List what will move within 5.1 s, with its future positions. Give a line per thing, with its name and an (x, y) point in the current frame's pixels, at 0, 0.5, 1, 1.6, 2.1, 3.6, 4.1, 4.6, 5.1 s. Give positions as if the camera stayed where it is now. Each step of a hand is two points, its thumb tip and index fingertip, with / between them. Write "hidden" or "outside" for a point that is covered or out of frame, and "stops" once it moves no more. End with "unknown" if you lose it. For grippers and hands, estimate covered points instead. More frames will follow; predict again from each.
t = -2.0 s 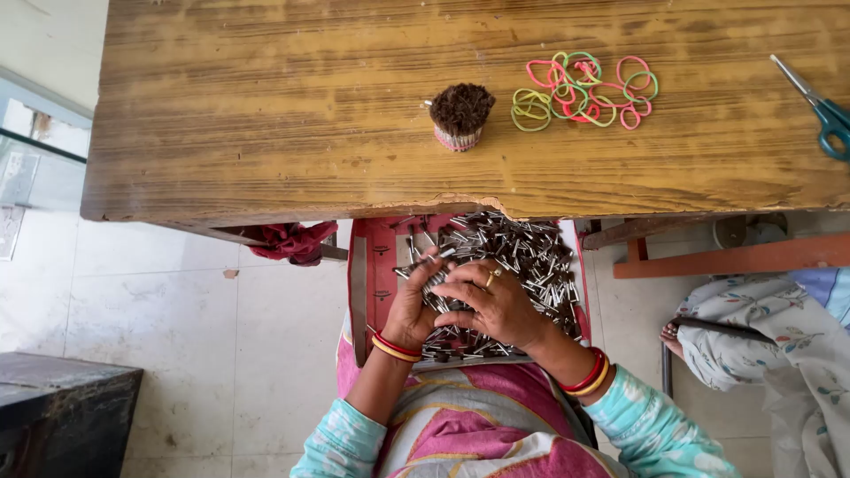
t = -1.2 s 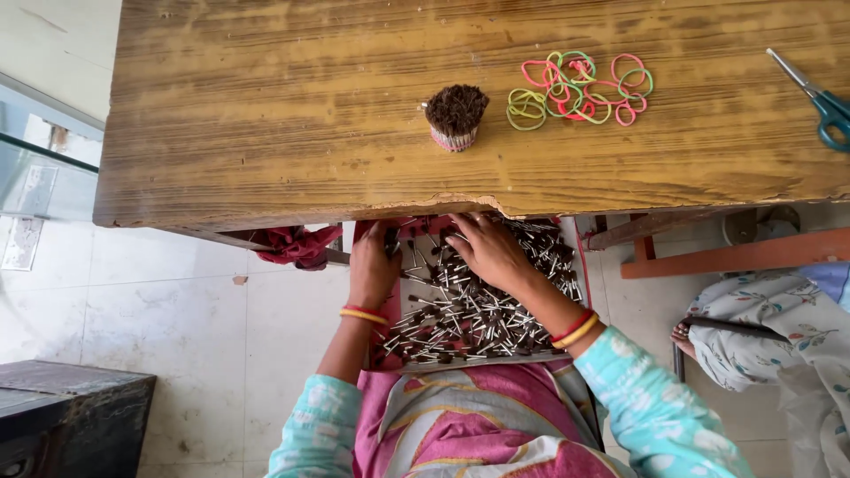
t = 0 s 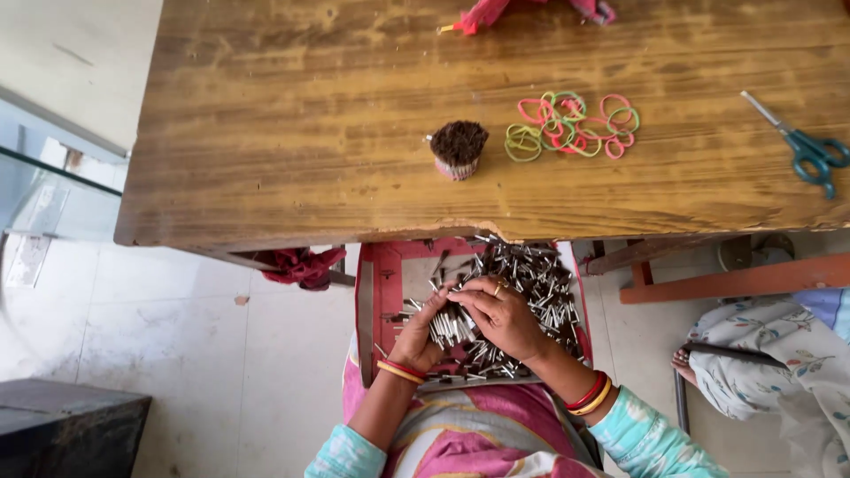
left hand: (442, 294)/(457, 284) (458, 316)/(459, 291) (458, 326)/(446, 277) (464, 328)/(466, 290) (461, 331)/(422, 255) (476, 330)/(441, 258) (462, 315)/(468, 294) (456, 311)/(461, 292) (440, 294)/(444, 289)
right hand: (463, 307)/(453, 296) (442, 366)/(425, 290) (451, 318)/(437, 297) (442, 366)/(413, 303) (455, 321)/(437, 311) (456, 312)/(448, 304) (444, 348)/(423, 286) (440, 349)/(415, 290) (460, 302)/(457, 293)

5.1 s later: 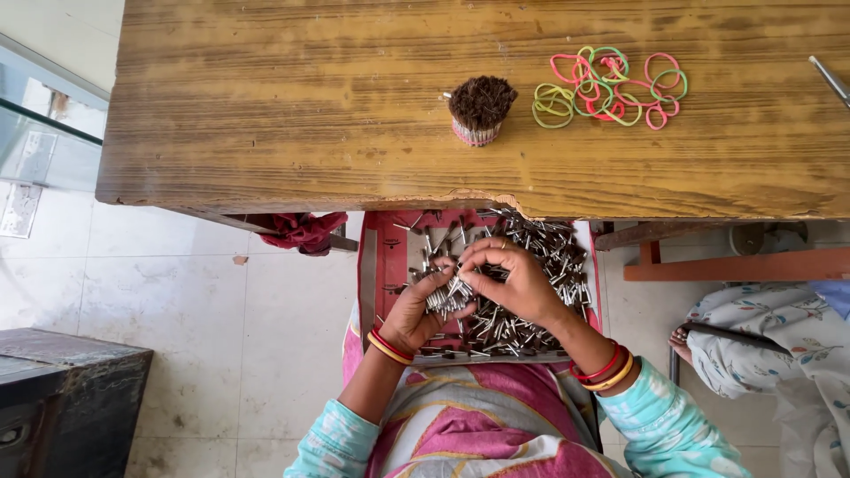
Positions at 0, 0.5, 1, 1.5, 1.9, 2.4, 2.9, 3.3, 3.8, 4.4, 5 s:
bundle of small brown brush heads with metal ferrules: (446, 292) (445, 290) (415, 296) (432, 302) (448, 310) (442, 295) (450, 306) (443, 302) (450, 303) (445, 297) (449, 305)
left hand: (445, 271)/(450, 266) (463, 309)/(464, 284) (415, 307)/(423, 281) (431, 315)/(426, 302) (461, 297)/(463, 273) (464, 306)/(451, 253) (462, 301)/(462, 266) (468, 313)/(452, 252) (462, 309)/(421, 243) (465, 307)/(464, 271) (465, 320)/(438, 242)
right hand: (467, 282)/(465, 272) (443, 331)/(425, 274) (457, 297)/(440, 290) (440, 311)/(425, 279) (439, 350)/(430, 274) (453, 301)/(437, 283) (441, 340)/(417, 277) (449, 312)/(438, 285) (454, 299)/(445, 271) (445, 341)/(422, 281) (452, 312)/(439, 281)

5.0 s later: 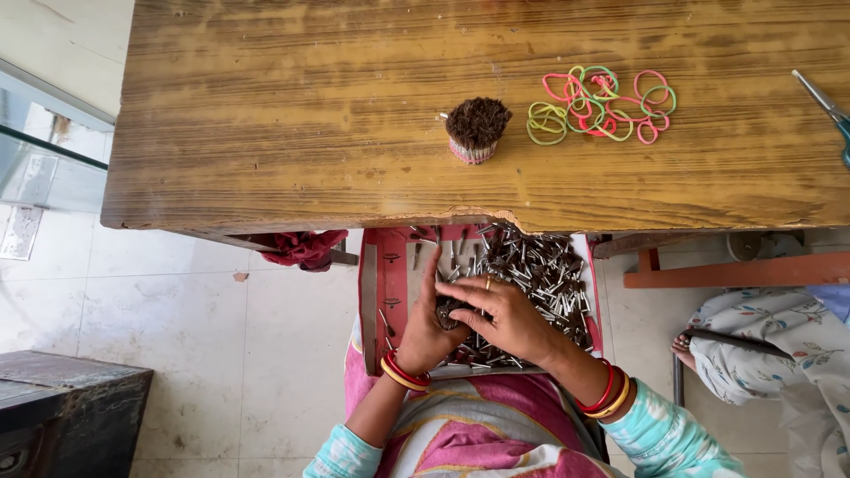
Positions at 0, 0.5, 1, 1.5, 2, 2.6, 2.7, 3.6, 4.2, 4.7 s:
left hand: (465, 326)/(437, 248) (463, 318)/(422, 241) (450, 298)/(444, 278) (475, 316)/(437, 252) (466, 315)/(457, 273) (468, 324)/(453, 263) (461, 315)/(454, 269) (463, 320)/(462, 268) (466, 304)/(424, 250) (464, 325)/(460, 277)
right hand: (452, 317)/(438, 287) (452, 328)/(443, 323) (445, 355)/(433, 322) (447, 329)/(432, 317) (475, 309)/(456, 302) (458, 317)/(439, 305) (458, 315)/(445, 309) (442, 343)/(411, 291) (453, 326)/(431, 316) (445, 361)/(425, 305)

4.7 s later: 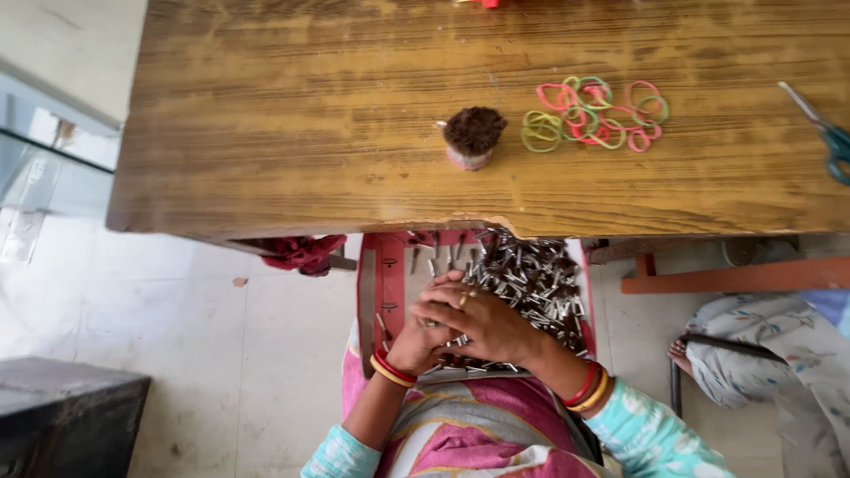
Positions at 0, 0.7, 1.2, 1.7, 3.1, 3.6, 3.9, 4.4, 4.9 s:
bundle of small brown brush heads with metal ferrules: (445, 328) (428, 324) (418, 322) (418, 308) (427, 330) (427, 329) (416, 307) (431, 325) (429, 326)
left hand: (456, 329)/(451, 282) (455, 334)/(466, 300) (428, 320)/(426, 303) (437, 315)/(428, 285) (438, 319)/(443, 291) (440, 326)/(439, 283) (440, 319)/(430, 276) (444, 353)/(461, 323) (438, 314)/(433, 260)
right hand: (437, 364)/(416, 309) (434, 369)/(408, 317) (434, 264)/(449, 261) (437, 277)/(435, 274) (417, 360)/(393, 291) (421, 357)/(398, 302) (436, 316)/(421, 306) (424, 362)/(401, 309) (423, 315)/(415, 306)

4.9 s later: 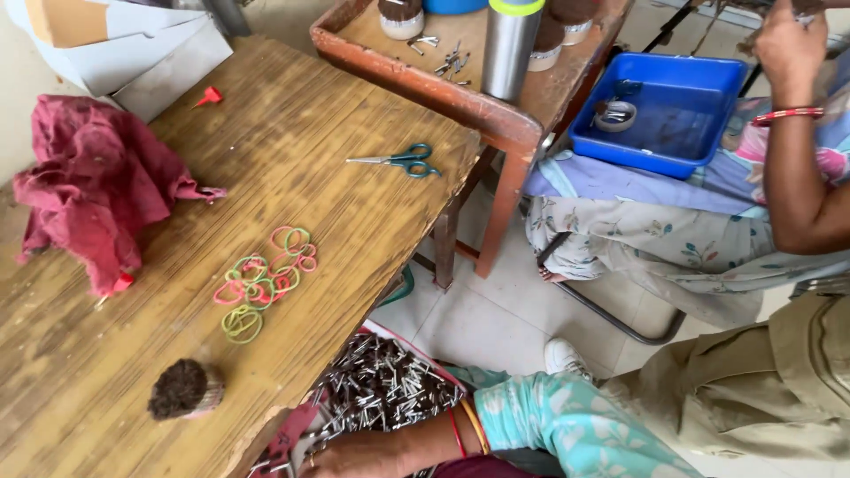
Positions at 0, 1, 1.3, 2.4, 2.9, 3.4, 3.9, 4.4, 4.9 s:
left hand: (346, 470)/(300, 436) outside/(319, 454) outside outside outside outside/(334, 457) (344, 477)/(320, 456) outside/(307, 467) outside/(328, 468)
right hand: outside outside (291, 454)/(286, 438) outside outside outside outside outside (322, 477)/outside

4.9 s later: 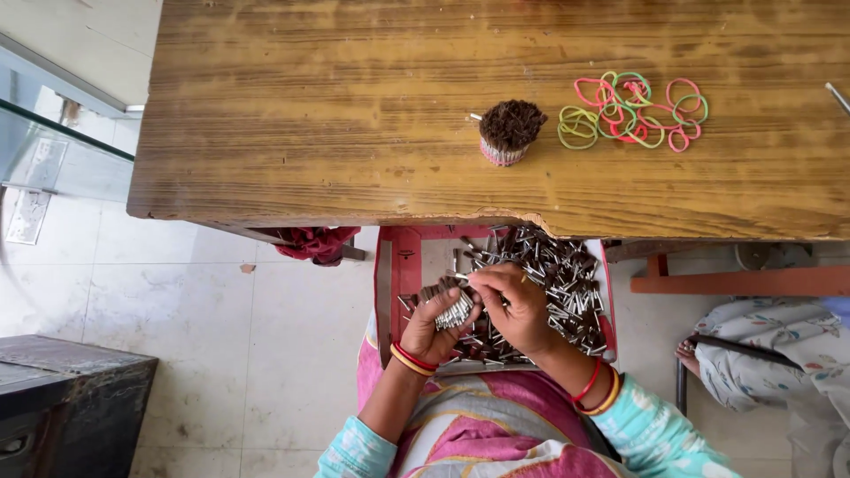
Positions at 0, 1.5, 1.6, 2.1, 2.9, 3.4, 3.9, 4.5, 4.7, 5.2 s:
bundle of small brown brush heads with metal ferrules: (449, 305) (453, 310) (452, 306) (453, 300) (437, 284) (445, 299) (470, 315) (509, 296) (512, 297) (507, 306)
yellow-green rubber band: (578, 123) (578, 123) (578, 123) (578, 123) (578, 123) (578, 123) (578, 123) (578, 123) (534, 171) (444, 267)
left hand: (451, 291)/(458, 280) (461, 306)/(471, 266) (459, 305)/(472, 273) (474, 312)/(476, 268) (456, 294)/(457, 270) (473, 315)/(477, 281) (484, 335)/(472, 270) (575, 183)/(575, 170) (602, 126)/(595, 118) (456, 271)/(446, 241)
right hand: (474, 290)/(469, 278) (455, 335)/(419, 267) (458, 329)/(421, 266) (456, 346)/(425, 271) (463, 300)/(457, 283) (450, 351)/(429, 283) (457, 316)/(466, 306) (503, 270)/(500, 277) (508, 272)/(503, 276) (507, 266)/(496, 282)

